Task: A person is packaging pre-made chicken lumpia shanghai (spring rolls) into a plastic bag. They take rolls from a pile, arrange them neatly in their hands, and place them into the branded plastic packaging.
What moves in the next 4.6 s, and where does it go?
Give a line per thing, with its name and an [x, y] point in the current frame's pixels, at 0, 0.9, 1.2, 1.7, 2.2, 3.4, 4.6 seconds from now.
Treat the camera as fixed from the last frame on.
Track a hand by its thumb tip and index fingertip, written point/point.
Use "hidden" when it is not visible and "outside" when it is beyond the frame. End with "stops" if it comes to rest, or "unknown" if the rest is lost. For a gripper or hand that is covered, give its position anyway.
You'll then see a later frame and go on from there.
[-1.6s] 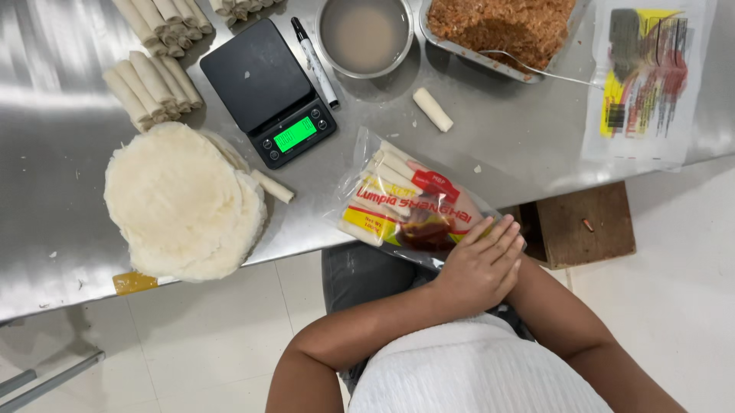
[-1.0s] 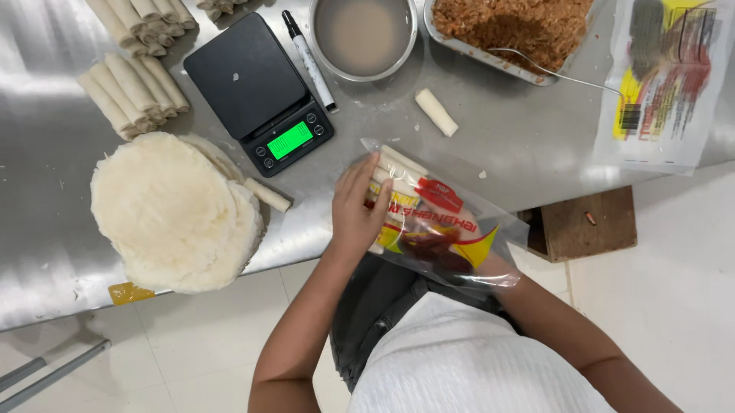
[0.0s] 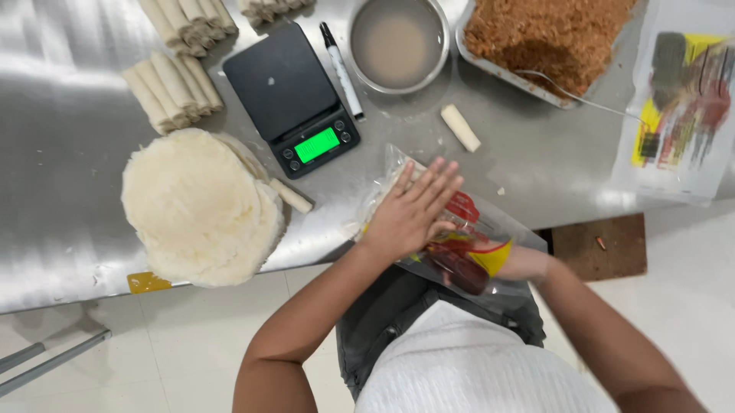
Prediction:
small bunch of spring rolls: hidden hidden outside [394, 163] [352, 161] [350, 190] [409, 277]
left hand: [460, 234]/[464, 184] outside [286, 10]/outside [409, 188]/[388, 153] [366, 168]/[357, 145] [382, 195]/[364, 166] [422, 269]/[424, 245]
right hand: [467, 275]/[473, 288] outside [309, 16]/outside [405, 188]/[412, 153] [359, 199]/[356, 159] [379, 199]/[375, 173] [424, 299]/[424, 263]

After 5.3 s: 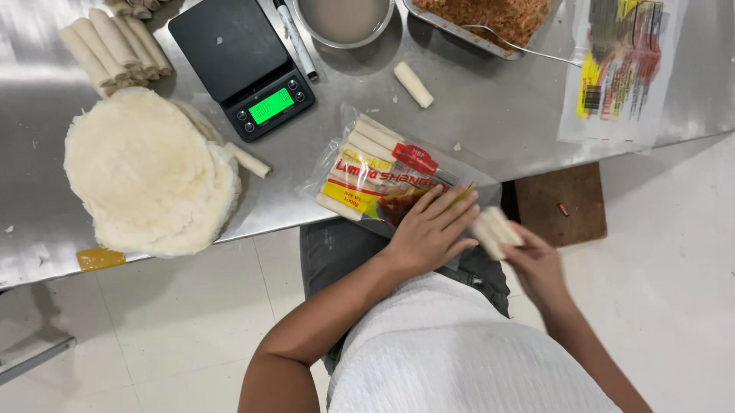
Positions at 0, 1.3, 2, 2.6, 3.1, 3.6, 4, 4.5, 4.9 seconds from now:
printed lumpia bag with rolls: [400, 186] [385, 188] [401, 195] [404, 190] [410, 188] [413, 189] [411, 190] [405, 201] [411, 197]
left hand: [483, 244]/[482, 212] [473, 251]/[485, 237] [354, 200]/[318, 163] [371, 190]/[360, 152] [417, 167]/[421, 126] [401, 146]/[416, 124] [415, 194]/[415, 147] [452, 198]/[456, 180] [472, 191]/[468, 190]
right hand: [501, 248]/[509, 225] [422, 205]/[397, 204] [391, 238]/[380, 227] [391, 225]/[385, 206] [422, 231]/[423, 221] [420, 212]/[417, 200] [413, 214]/[417, 193] [409, 207]/[416, 192] [418, 212]/[421, 215]

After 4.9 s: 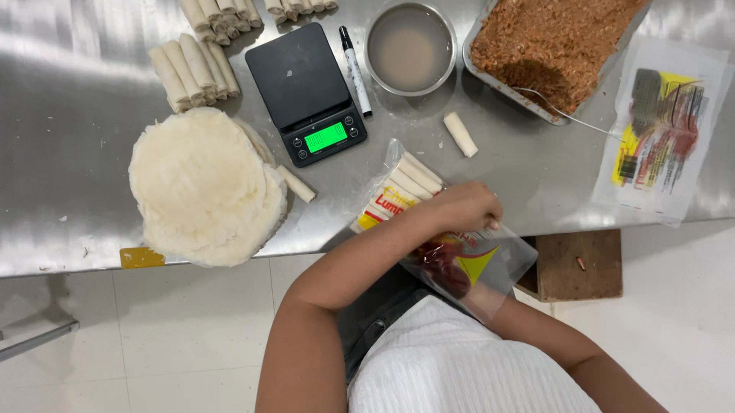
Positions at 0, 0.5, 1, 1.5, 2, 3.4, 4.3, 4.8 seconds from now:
printed lumpia bag with rolls: [439, 232] [429, 221] [427, 218] [416, 219] [421, 221] [425, 215] [413, 215] [417, 221]
left hand: [499, 234]/[495, 232] [499, 255]/[509, 247] [429, 264]/[430, 261] [425, 272]/[421, 270] [370, 219]/[342, 180] [393, 218]/[401, 191] [410, 264]/[412, 259] [417, 273]/[411, 280]
right hand: [438, 244]/[440, 247] [454, 240]/[449, 228] [430, 266]/[416, 249] [430, 245]/[409, 244] [396, 229]/[383, 234] [400, 221]/[392, 214] [378, 225]/[371, 225] [397, 230]/[389, 237]

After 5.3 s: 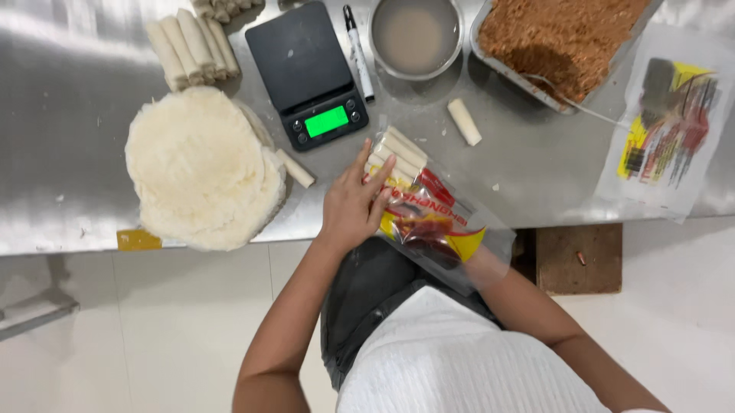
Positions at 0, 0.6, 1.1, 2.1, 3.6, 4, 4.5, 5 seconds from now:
printed lumpia bag with rolls: [425, 206] [423, 204] [422, 201] [405, 204] stops
larger bunch of spring rolls: hidden hidden hidden hidden [369, 110] [341, 116] [275, 90] [286, 84]
left hand: [388, 193]/[396, 162] [390, 207]/[391, 168] [398, 180]/[388, 130] [380, 107]/[405, 102] [373, 118]/[377, 105] [358, 124]/[358, 108] [273, 69]/[282, 60] [292, 68]/[301, 47]
right hand: [420, 219]/[396, 229] [408, 220]/[388, 223] [438, 228]/[417, 230] [452, 242]/[436, 239] [381, 125]/[385, 94] [346, 158]/[348, 112] outside [332, 15]/outside

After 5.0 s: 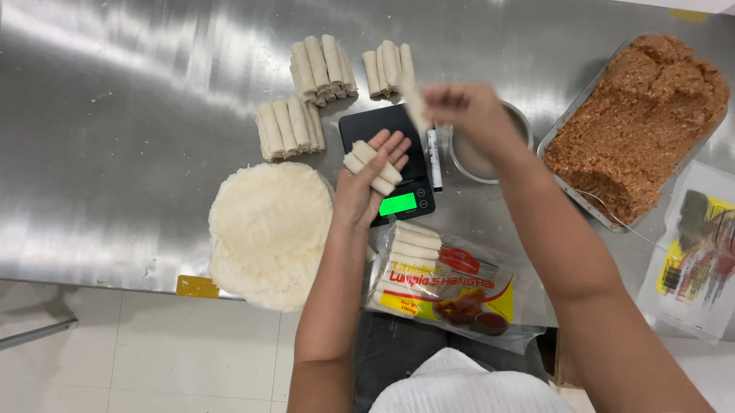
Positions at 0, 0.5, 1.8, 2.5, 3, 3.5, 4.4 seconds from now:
larger bunch of spring rolls: [372, 168] [363, 178] [354, 151] [375, 165] [441, 240] [609, 274] [456, 284]
left hand: [385, 159]/[388, 137] [379, 162]/[378, 163] [369, 148]/[366, 140] [387, 159]/[382, 151] [466, 232]/[460, 237] [571, 337]/[550, 296] [535, 325]/[528, 296]
right hand: [427, 121]/[422, 100] [405, 167]/[394, 159] [403, 108]/[401, 102] [414, 165]/[412, 139] [468, 260]/[468, 226] [599, 313]/[634, 271] [467, 302]/[463, 247]

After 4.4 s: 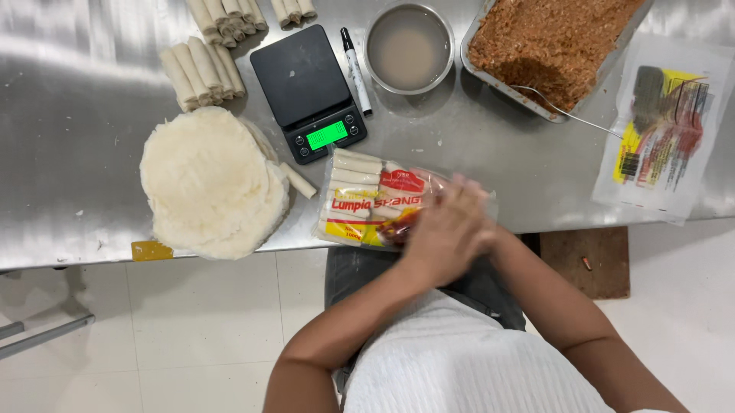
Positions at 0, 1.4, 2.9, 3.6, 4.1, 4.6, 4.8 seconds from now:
single spring roll: hidden hidden hidden hidden [521, 232] [487, 240] [483, 233]
left hand: [478, 230]/[468, 203] [351, 203]/[344, 171] [352, 196]/[345, 171] [354, 196]/[349, 171] [508, 261]/[510, 224] [494, 259]/[488, 241] [482, 240]/[483, 240]
right hand: [409, 219]/[401, 167] [427, 234]/[424, 209] [419, 243]/[421, 232] [437, 212]/[423, 211] [515, 245]/[527, 231] [492, 267]/[499, 236] [492, 284]/[508, 236]

